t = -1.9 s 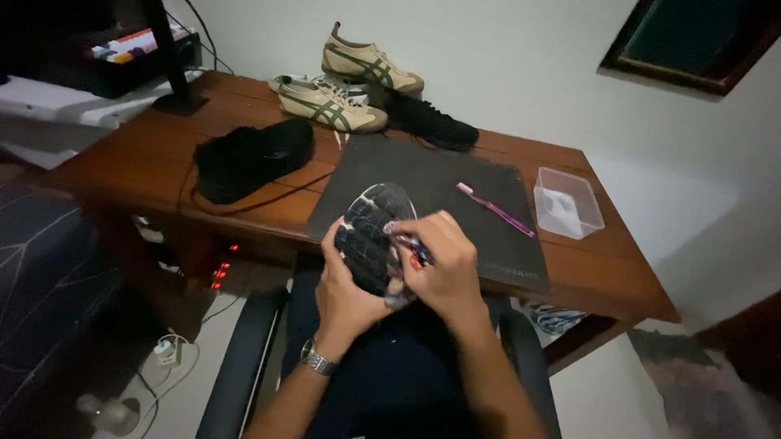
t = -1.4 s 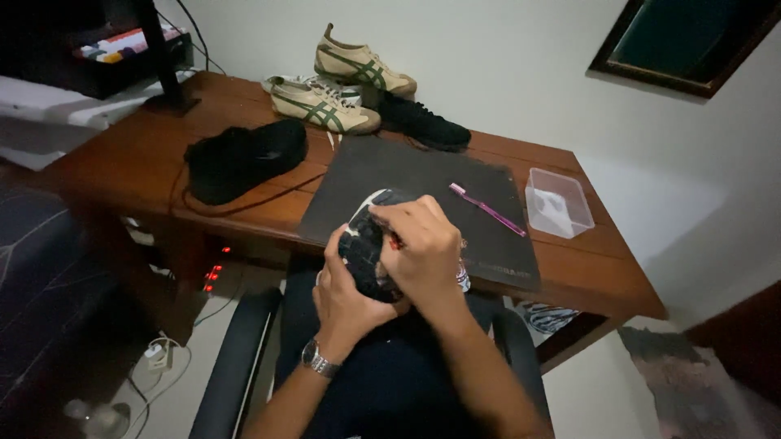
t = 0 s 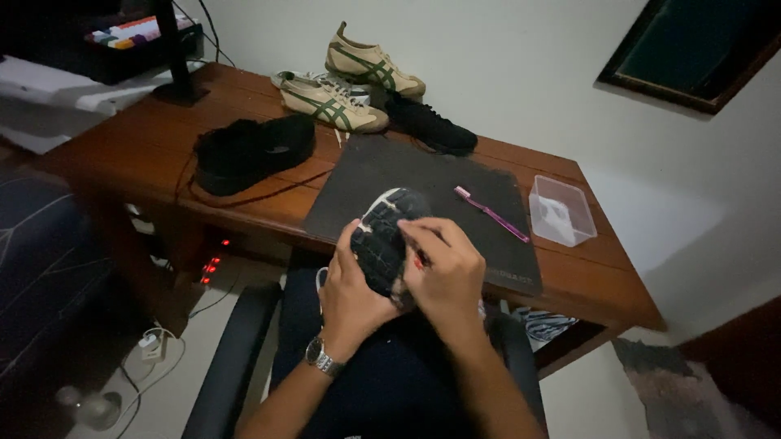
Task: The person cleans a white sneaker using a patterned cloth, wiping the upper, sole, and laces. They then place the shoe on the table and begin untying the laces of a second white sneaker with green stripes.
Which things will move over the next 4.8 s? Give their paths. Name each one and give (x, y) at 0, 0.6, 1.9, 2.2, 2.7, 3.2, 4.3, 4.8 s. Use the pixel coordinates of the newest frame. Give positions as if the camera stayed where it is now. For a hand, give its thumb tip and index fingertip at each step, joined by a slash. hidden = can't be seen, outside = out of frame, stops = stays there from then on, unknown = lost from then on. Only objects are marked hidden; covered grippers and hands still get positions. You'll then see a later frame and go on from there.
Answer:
chunky white sneaker with black sole: (386, 244) (388, 243) (393, 247) (391, 240) (387, 243) (389, 233) (408, 242) (398, 240)
purple patterned cloth: (415, 266) (419, 257) (425, 297) (388, 282) (402, 282) (376, 251) hidden (379, 285)
left hand: (411, 291)/(351, 220) (412, 290)/(348, 214) (413, 295)/(357, 221) (391, 278)/(355, 224) (392, 288)/(350, 216) (387, 272)/(344, 224) (372, 266)/(370, 233) (374, 274)/(358, 223)
right hand: (410, 237)/(401, 227) (413, 236)/(413, 233) (423, 286)/(419, 274) (381, 255)/(379, 247) (400, 273)/(398, 265) (379, 254)/(375, 244) (372, 260)/(368, 253) (381, 272)/(380, 266)

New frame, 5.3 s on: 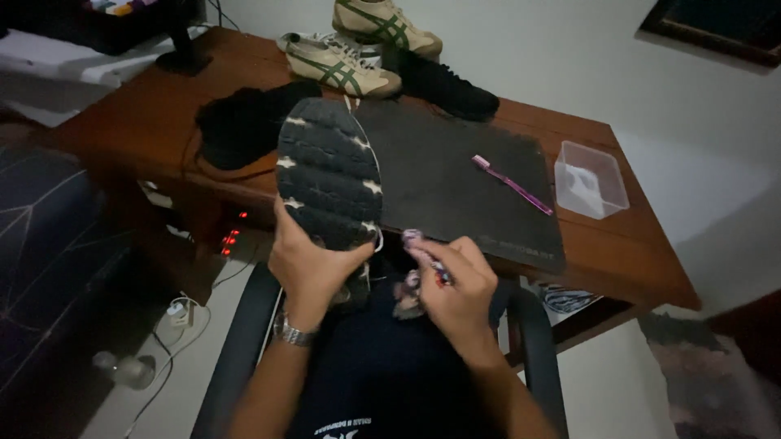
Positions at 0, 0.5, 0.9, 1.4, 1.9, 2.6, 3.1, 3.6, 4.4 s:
chunky white sneaker with black sole: (331, 189) (379, 202) (359, 214) (377, 221) (387, 220) (365, 226) (366, 224) (356, 230) (356, 241)
purple patterned cloth: (417, 274) (381, 254) (438, 264) (423, 265) (434, 255) (399, 295) (389, 293) (420, 305) (468, 330)
left hand: (378, 246)/(276, 190) (379, 260)/(333, 192) (399, 263)/(320, 200) (409, 270)/(345, 207) (406, 275)/(349, 208) (387, 241)/(357, 202) (392, 244)/(349, 199) (377, 235)/(340, 198) (328, 203)/(336, 203)
right hand: (412, 251)/(409, 245) (384, 244)/(380, 239) (434, 252)/(434, 244) (411, 246)/(414, 240) (438, 227)/(436, 224) (389, 278)/(388, 275) (387, 275)/(382, 273) (399, 294)/(399, 274) (447, 336)/(450, 333)

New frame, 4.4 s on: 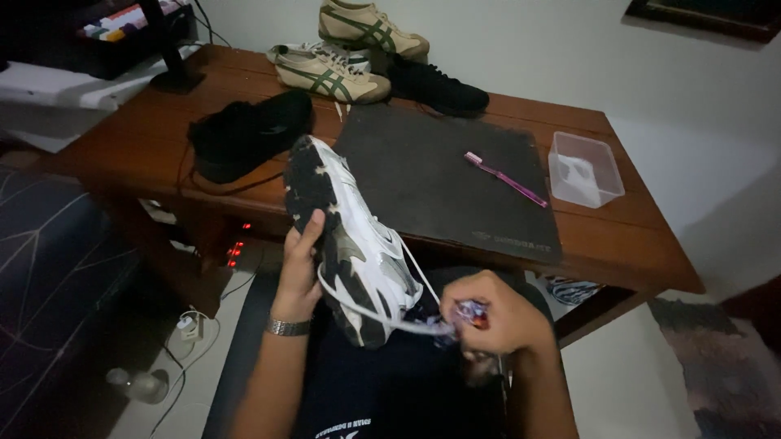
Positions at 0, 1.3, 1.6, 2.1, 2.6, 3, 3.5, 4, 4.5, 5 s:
chunky white sneaker with black sole: (350, 241) (397, 223) (441, 156) (443, 167) (442, 168) (443, 166) (440, 167) (439, 169) stops
purple patterned cloth: (466, 323) (458, 316) (466, 252) (470, 214) (471, 228) (473, 249) (482, 241) (506, 193) (592, 181) (608, 226)
left hand: (319, 206)/(329, 206) (334, 203)/(369, 202) (359, 218)/(386, 213) (364, 223)/(390, 221) (429, 223)/(396, 173) (451, 223)/(429, 160) (441, 225)/(422, 157) (442, 226)/(428, 163) (384, 151)/(393, 168) (339, 134)/(349, 151)
right hand: (445, 330)/(449, 327) (433, 261)/(439, 249) (444, 206)/(468, 208) (446, 210)/(481, 168) (456, 229)/(463, 204) (456, 212)/(478, 178) (462, 211)/(457, 200) (467, 131)/(476, 127) (635, 103)/(622, 113) (644, 184)/(635, 183)

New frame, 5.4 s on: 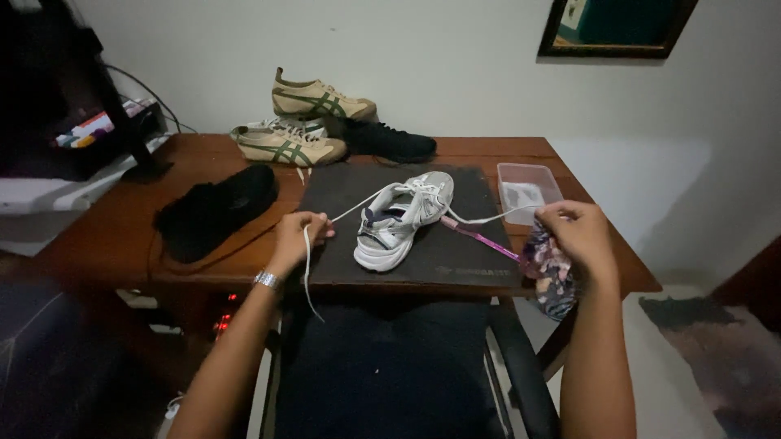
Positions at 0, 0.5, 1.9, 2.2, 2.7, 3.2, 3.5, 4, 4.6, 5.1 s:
chunky white sneaker with black sole: (402, 221) (403, 222) (380, 206) (370, 202) (370, 203) (369, 203) (367, 209) (367, 211) (365, 211) (359, 222)
purple patterned cloth: (550, 266) (523, 318) (478, 309) (502, 290) (509, 250) (462, 200) (490, 227) (472, 216) stops
pink toothbrush: (483, 240) (483, 240) (483, 240) (472, 235) (476, 198) stops
left hand: (327, 214)/(331, 223) (345, 222)/(347, 218) (375, 236)/(359, 211) (370, 240)/(352, 211) (374, 238)/(354, 216) (373, 239)/(357, 207) (355, 230)/(350, 190) (356, 261)/(343, 199) (356, 260)/(345, 208) (357, 257)/(341, 207)
right hand: (541, 214)/(540, 213) (491, 295)/(466, 285) (449, 272)/(446, 257) (480, 246)/(495, 246) (482, 210)/(488, 212) (469, 167)/(466, 166) (437, 207)/(451, 183) (380, 257)/(382, 233) (355, 115)/(354, 107) (351, 188)/(345, 182)

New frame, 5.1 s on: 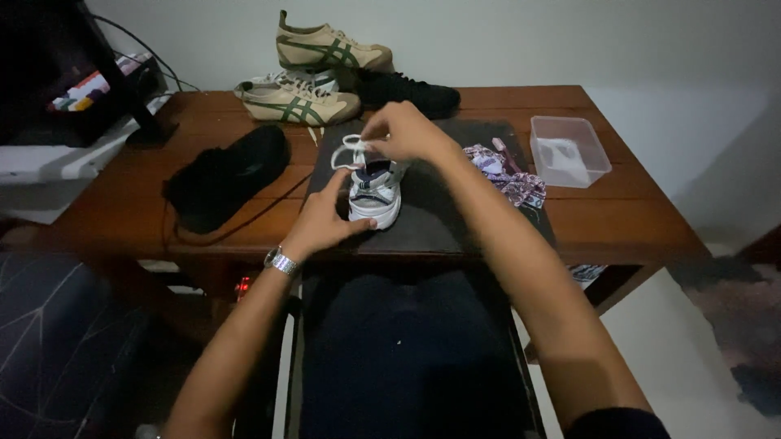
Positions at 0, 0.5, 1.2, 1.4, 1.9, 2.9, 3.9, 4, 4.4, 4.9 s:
chunky white sneaker with black sole: (376, 183) (380, 169) (379, 174) (372, 177) (284, 172) (241, 154) (239, 141) stops
beige sneaker with green stripes: (333, 50) (333, 50) (333, 50) (333, 50) (333, 50) (333, 50) (321, 79) (322, 76) (346, 52) (431, 46)
black sneaker: (226, 178) (226, 178) (226, 178) (226, 178) (226, 178) (170, 182) (176, 144) stops
left hand: (377, 222)/(357, 167) (369, 201)/(322, 157) (392, 204)/(358, 185) (379, 210)/(347, 188) (294, 204)/(255, 184) (253, 166)/(192, 128) (295, 99)/(277, 71) (279, 92)/(268, 64) (310, 73)/(297, 40) (403, 62)/(389, 32)
right hand: (367, 147)/(361, 140) (420, 126)/(412, 116) (426, 172)/(419, 167) (424, 171)/(417, 170) (424, 174)/(419, 173) (419, 179)/(414, 177) (413, 235)/(409, 232) (417, 241)/(409, 234) (406, 241)/(399, 232) (420, 222)/(413, 209)

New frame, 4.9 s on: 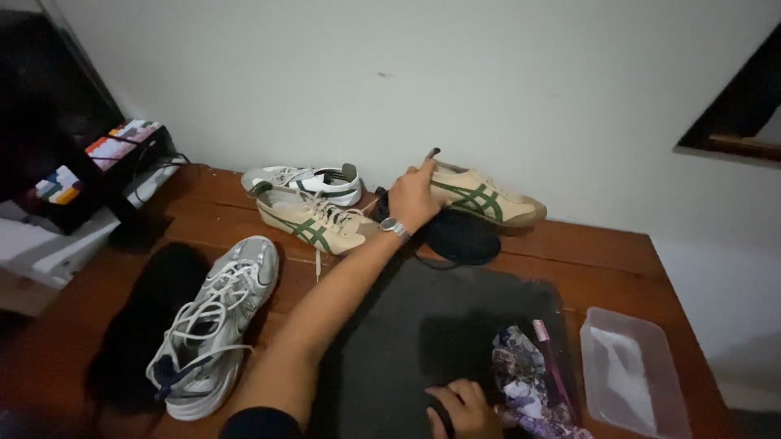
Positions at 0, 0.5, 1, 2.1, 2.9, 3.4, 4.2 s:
white sneaker with green stripes: (305, 184) (305, 184) (318, 177) (413, 407) (415, 410) (408, 418) outside
left hand: (446, 200)/(435, 165) (409, 170)/(392, 144) (349, 186)/(347, 178) outside (389, 375)/(378, 379) (395, 402)/(407, 360) (400, 432)/(394, 370)
right hand: (433, 413)/(428, 392) (438, 413)/(434, 390) (444, 403)/(440, 387) (452, 371)/(446, 358) (454, 369)/(473, 369) (403, 421)/(415, 407) (405, 389)/(405, 388)

